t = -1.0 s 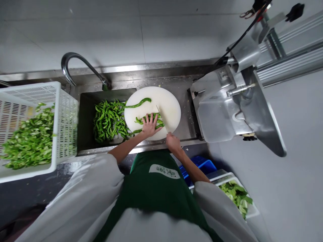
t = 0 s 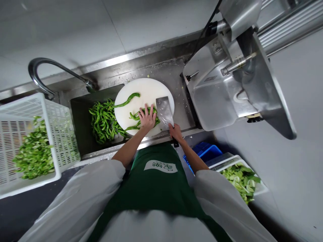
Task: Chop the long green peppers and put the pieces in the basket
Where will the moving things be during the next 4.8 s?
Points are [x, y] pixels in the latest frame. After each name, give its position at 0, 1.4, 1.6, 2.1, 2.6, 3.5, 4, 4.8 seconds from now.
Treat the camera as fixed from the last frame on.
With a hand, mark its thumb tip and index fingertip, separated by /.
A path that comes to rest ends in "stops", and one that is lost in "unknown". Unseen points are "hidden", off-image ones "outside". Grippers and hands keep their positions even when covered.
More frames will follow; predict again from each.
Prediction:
steel cleaver: hidden [160, 119] [158, 118] [159, 119] [158, 118] [155, 120] [152, 119] hidden

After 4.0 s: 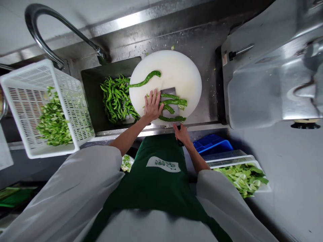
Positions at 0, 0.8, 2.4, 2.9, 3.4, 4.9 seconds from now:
steel cleaver: [171, 106] hidden [162, 100] [214, 90] [197, 114] hidden
bunch of long green peppers: [169, 106] [168, 109] [167, 100] [168, 91] [167, 87] [167, 87]
curved long green pepper: [146, 80] [146, 80] [146, 80] [146, 80] [138, 65] [163, 107]
left hand: [164, 104]/[159, 92] [160, 104]/[156, 91] [155, 102]/[152, 91] [170, 105]/[167, 90] [143, 75]/[140, 69] [173, 99]/[169, 87]

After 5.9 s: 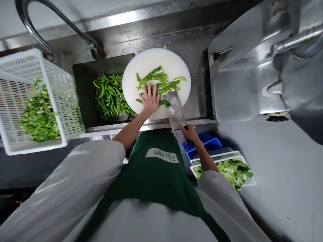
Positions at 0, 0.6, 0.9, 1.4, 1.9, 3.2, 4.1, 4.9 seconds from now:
steel cleaver: [174, 114] [171, 113] [167, 114] [160, 114] [155, 112] [165, 114] [217, 105] [161, 118]
curved long green pepper: [155, 102] [155, 108] [154, 109] [151, 109] [148, 107] [156, 112] [170, 109] [160, 105]
left hand: [159, 95]/[155, 85] [157, 96]/[151, 85] [153, 94]/[146, 84] [149, 93]/[142, 84] [141, 97]/[136, 86] [145, 108]/[147, 108] [157, 112]/[159, 111] [143, 110]/[145, 110]

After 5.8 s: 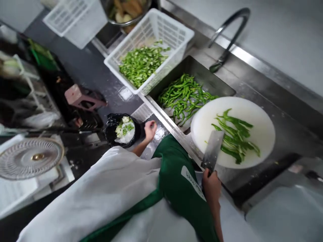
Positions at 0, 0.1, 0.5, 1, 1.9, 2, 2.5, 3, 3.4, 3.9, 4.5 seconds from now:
steel cleaver: [212, 151] [218, 155] [235, 157] [267, 163] [262, 153] [256, 150] [256, 141] [250, 135] [248, 139] [248, 135] [233, 133]
left hand: [157, 123]/[157, 122] [140, 125]/[139, 123] [170, 111]/[170, 108] [233, 145]/[247, 127] [232, 152]/[244, 137] [232, 152]/[244, 137] [235, 152]/[245, 136] [235, 145]/[239, 133] [231, 140]/[235, 127] [229, 138]/[234, 125] [223, 133]/[227, 122]
right hand: [208, 171]/[209, 175] [212, 173]/[213, 177] [228, 180]/[227, 183] [249, 178]/[251, 180] [247, 172]/[244, 173] [246, 171]/[243, 172] [248, 160]/[245, 162] [240, 156]/[238, 157] [241, 161]/[238, 162] [238, 156]/[236, 158] [228, 152]/[226, 154]

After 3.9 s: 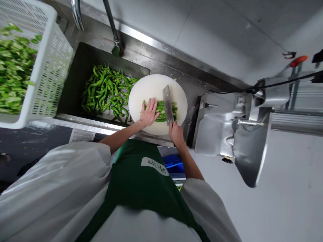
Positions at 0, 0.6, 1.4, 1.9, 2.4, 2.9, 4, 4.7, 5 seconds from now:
steel cleaver: [168, 106] [160, 109] [151, 103] [147, 100] [143, 99] [141, 99] [179, 122] [166, 119] [143, 106]
large heap of chopped green pepper: hidden hidden hidden hidden hidden hidden [161, 107] [163, 107] [137, 94]
left hand: [159, 114]/[157, 102] [154, 114]/[152, 103] [148, 111]/[145, 100] [144, 110]/[141, 100] [136, 108]/[133, 98] [141, 114]/[137, 104] [167, 122]/[164, 106] [169, 123]/[168, 112] [147, 110]/[144, 97]
right hand: [170, 124]/[171, 125] [164, 125]/[165, 127] [155, 121]/[156, 122] [150, 119]/[152, 120] [145, 117]/[147, 119] [146, 117]/[148, 118] [175, 131]/[176, 137] [157, 132]/[159, 135] [138, 126]/[141, 130]

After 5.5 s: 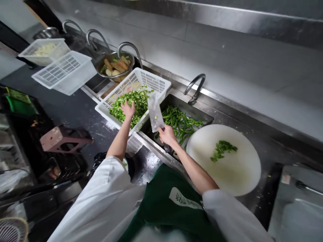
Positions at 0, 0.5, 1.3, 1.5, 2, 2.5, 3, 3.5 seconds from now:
steel cleaver: [155, 114] [182, 131] [219, 155] [192, 130] [171, 110] [225, 151] [231, 162] [231, 165]
small heap of chopped green pepper: [223, 149] [223, 149] [217, 147] [190, 124] [127, 109] hidden hidden hidden
left hand: [135, 100]/[129, 98] [214, 138]/[215, 131] [224, 157]/[226, 147] [199, 131]/[198, 121] [132, 104]/[122, 104] [159, 88]/[156, 84] [164, 124]/[156, 121] unknown

